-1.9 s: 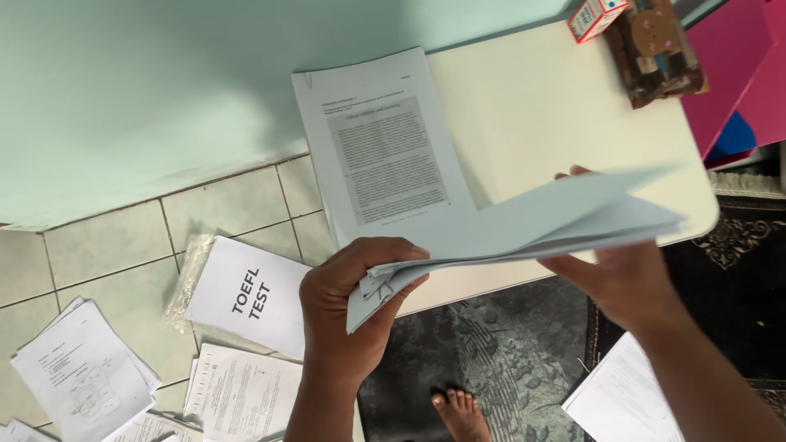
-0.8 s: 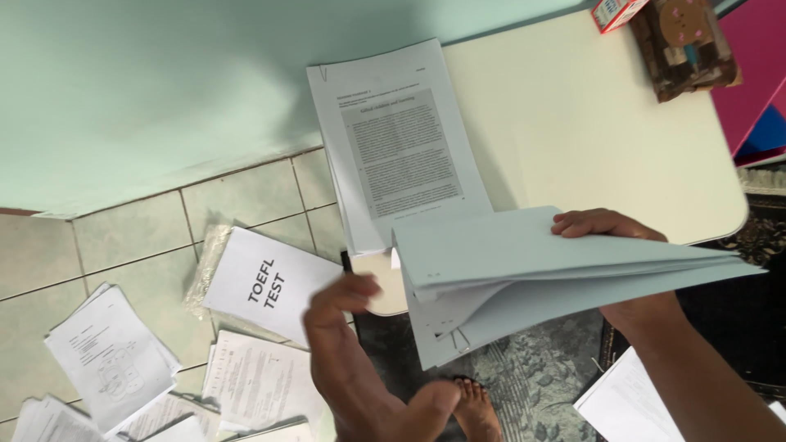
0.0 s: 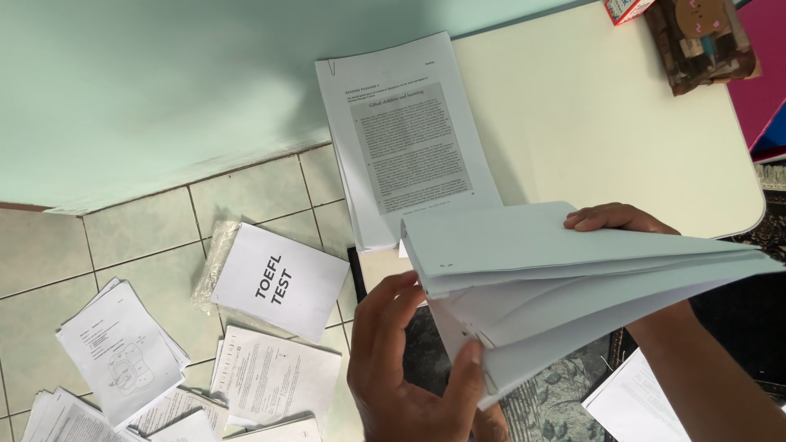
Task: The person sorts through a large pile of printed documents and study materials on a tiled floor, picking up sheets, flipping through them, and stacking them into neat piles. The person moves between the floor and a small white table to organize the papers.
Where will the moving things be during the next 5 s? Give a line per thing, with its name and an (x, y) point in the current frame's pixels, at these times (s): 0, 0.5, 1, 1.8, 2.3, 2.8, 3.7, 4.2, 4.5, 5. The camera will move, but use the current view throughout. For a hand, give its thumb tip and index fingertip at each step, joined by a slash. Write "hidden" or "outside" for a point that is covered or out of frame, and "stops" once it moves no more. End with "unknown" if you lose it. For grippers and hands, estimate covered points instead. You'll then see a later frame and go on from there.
paper stack with Westwinds Farm Campsite page: (559, 276) (559, 277) (538, 274) (521, 264) (503, 269) (493, 269) (507, 238) (513, 254) (461, 223) (369, 212)
left hand: (465, 352)/(426, 289) (502, 340)/(477, 292) (435, 317)/(411, 263) (412, 291)/(386, 320) (409, 295)/(369, 293) (420, 297)/(414, 312) (420, 258)/(382, 213) (408, 251)/(415, 230) (409, 254)/(405, 253) (336, 274)/(347, 229)
right hand: (631, 243)/(588, 227) (603, 247)/(573, 240) (578, 258)/(564, 258) (555, 251)/(552, 237) (553, 257)/(542, 226) (536, 260)/(529, 221) (551, 231)/(552, 217) (557, 232)/(546, 223) (553, 243)/(559, 231) (573, 261)/(508, 248)

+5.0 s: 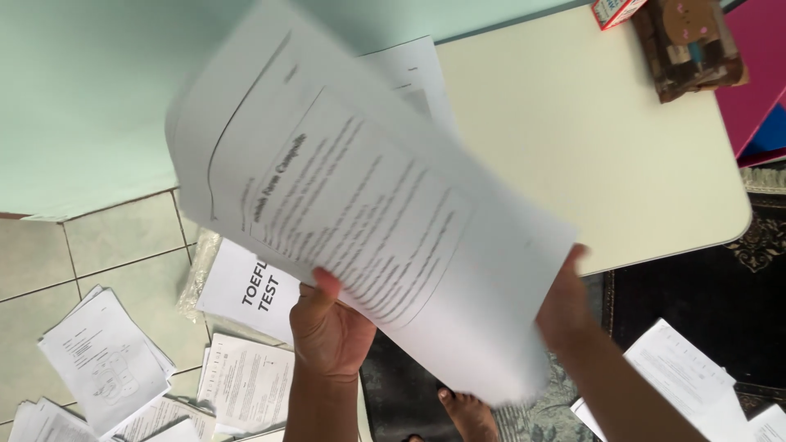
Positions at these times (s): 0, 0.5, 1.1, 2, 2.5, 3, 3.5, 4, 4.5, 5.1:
paper stack with Westwinds Farm Campsite page: (362, 203) (384, 203) (492, 263) (499, 279) (522, 217) (568, 182) (517, 171) (408, 163) (403, 162) (414, 169)
left hand: (324, 270)/(337, 223) (332, 280)/(321, 227) (348, 285)/(349, 265) (377, 277)/(381, 258) (382, 264)/(377, 261) (516, 244)/(511, 227) (457, 224)/(457, 214) (363, 215)/(346, 195) (357, 212)/(336, 199) (383, 182)/(346, 152)
right hand: (577, 251)/(510, 237) (525, 252)/(513, 225) (604, 247)/(598, 232) (565, 248)/(547, 227) (576, 272)/(578, 273) (552, 293)/(539, 284) (580, 253)/(575, 240) (488, 248)/(501, 232) (485, 251)/(507, 220) (469, 158)/(477, 117)

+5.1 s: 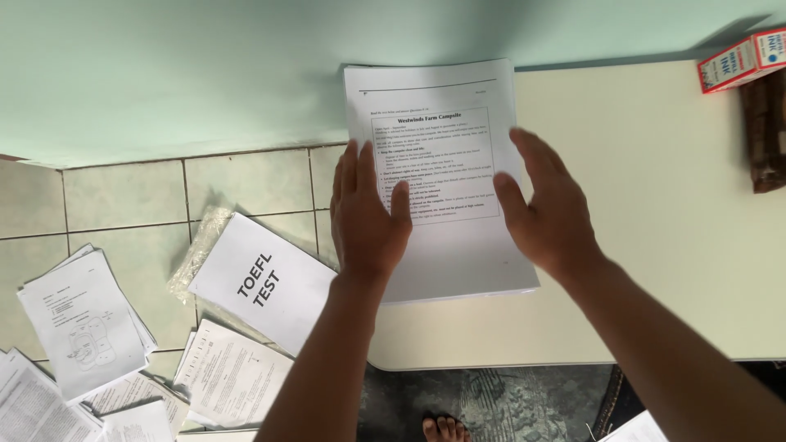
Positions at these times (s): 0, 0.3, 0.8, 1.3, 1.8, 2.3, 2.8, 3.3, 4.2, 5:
paper stack with Westwinds Farm Campsite page: (440, 180) (441, 182) (457, 166) (457, 166) hidden hidden hidden hidden hidden hidden
left hand: (401, 187)/(367, 146) (400, 188)/(348, 152) (383, 201)/(338, 135) (181, 252)/(94, 180) outside outside outside outside outside outside
right hand: (502, 180)/(520, 135) (499, 184)/(537, 136) (500, 170)/(538, 102) (326, 182)/(329, 80) (94, 318)/(42, 233) outside outside outside outside outside

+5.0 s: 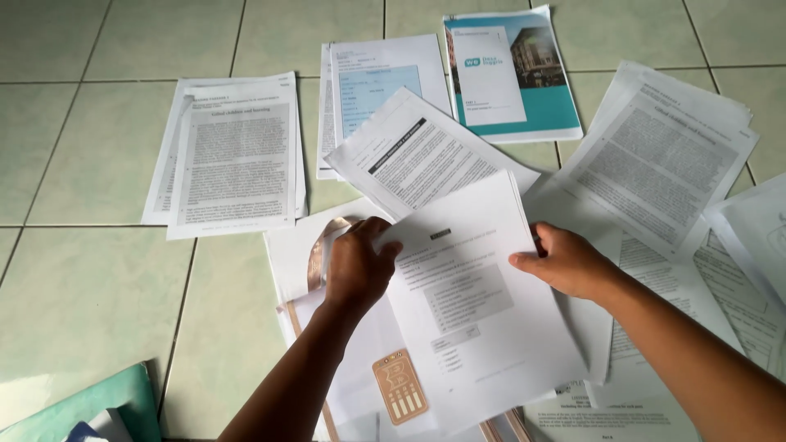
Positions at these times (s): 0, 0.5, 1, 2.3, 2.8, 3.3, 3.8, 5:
question sheets with gray box: (473, 298) (478, 236) (452, 197) (479, 69) (483, 148) (505, 107) (525, 105) (529, 94)
text sheets with black heading bar: (420, 160) (420, 160) (360, 118) outside hidden hidden hidden hidden
teal and white booklet: (511, 76) (511, 76) (511, 76) (511, 76) (511, 76) (511, 76) (511, 76) outside
left hand: (397, 244)/(392, 232) (371, 228)/(376, 210) (362, 198)/(350, 190) (371, 102)/(369, 101) (415, 154)/(400, 173) (450, 204)/(420, 175) (460, 204)/(425, 170) (461, 205)/(428, 170)
right hand: (513, 260)/(525, 244) (543, 216)/(552, 199) (517, 175)/(526, 162) (530, 137)/(532, 112) (526, 184)/(525, 186) (561, 136)/(565, 133) (573, 119)/(586, 119) (578, 108)/(585, 103)

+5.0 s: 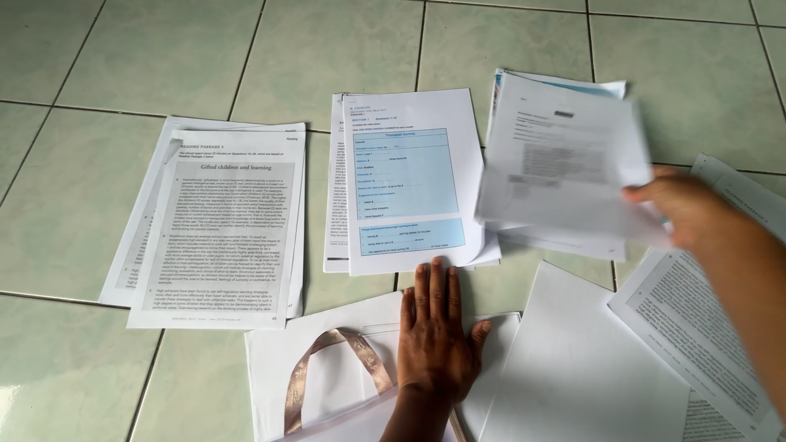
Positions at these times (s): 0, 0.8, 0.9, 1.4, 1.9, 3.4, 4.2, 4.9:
question sheets with gray box: (565, 162) (565, 74) (554, 88) (717, 64) (486, 97) (427, 199) (429, 197) (351, 189)
teal and white booklet: (553, 83) hidden hidden hidden outside (311, 149) (313, 142) (217, 96)
clipped papers with blue form: (409, 180) (409, 180) (409, 180) (409, 180) (409, 180) (409, 180) (355, 101) (142, 76)
left hand: (487, 317)/(448, 267) (494, 327)/(449, 274) (499, 327)/(449, 271) (389, 300)/(389, 278) (361, 219)/(372, 221) (370, 234)/(357, 244) (377, 235)/(376, 236) (244, 245)/(241, 207)
right hand: (628, 191)/(632, 183) (654, 102)/(639, 55) (648, 112)/(633, 61) (687, 123)/(670, 74) (578, 152)/(573, 116) (463, 222)/(480, 222) (466, 231)/(480, 220) (376, 257)/(381, 223)

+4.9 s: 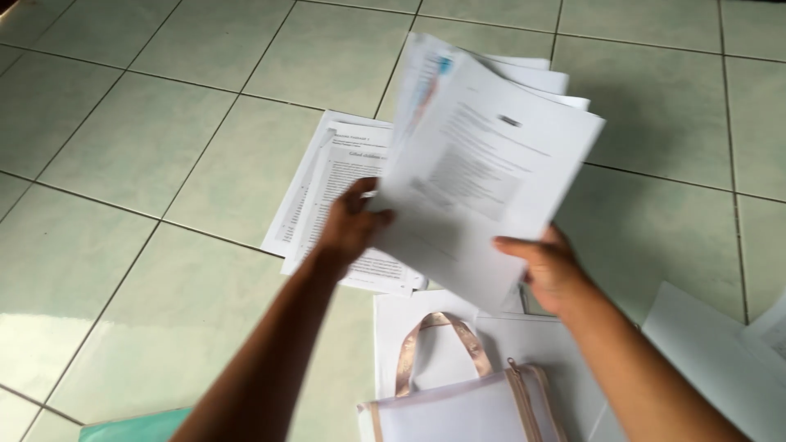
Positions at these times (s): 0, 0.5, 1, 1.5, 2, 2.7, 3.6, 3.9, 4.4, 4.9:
question sheets with gray box: (481, 182) (391, 203) (393, 206) (385, 212) (412, 198) (730, 353) (730, 388) outside outside outside
teal and white booklet: (430, 92) (334, 143) (335, 152) (323, 162) (331, 106) (550, 259) hidden hidden hidden hidden
clipped papers with blue form: (415, 74) (321, 131) (320, 141) (308, 155) (306, 91) hidden hidden hidden hidden hidden
Gifted children reading papers: (332, 184) (332, 184) (317, 169) (301, 167) (290, 96) hidden hidden hidden hidden hidden
left hand: (387, 217)/(384, 188) (316, 241)/(305, 222) (332, 241)/(319, 237) (341, 240)/(327, 243) (340, 245)/(344, 223) (615, 387)/(586, 326) (666, 387)/(628, 347) (756, 313)/(718, 285) (756, 293)/(726, 267) (769, 288)/(730, 274)
right hand: (497, 243)/(501, 216) (427, 238)/(441, 224) (414, 232)/(427, 232) (416, 238)/(429, 231) (447, 259)/(438, 239) (736, 415)/(733, 373) (766, 422)/(761, 388) outside outside outside

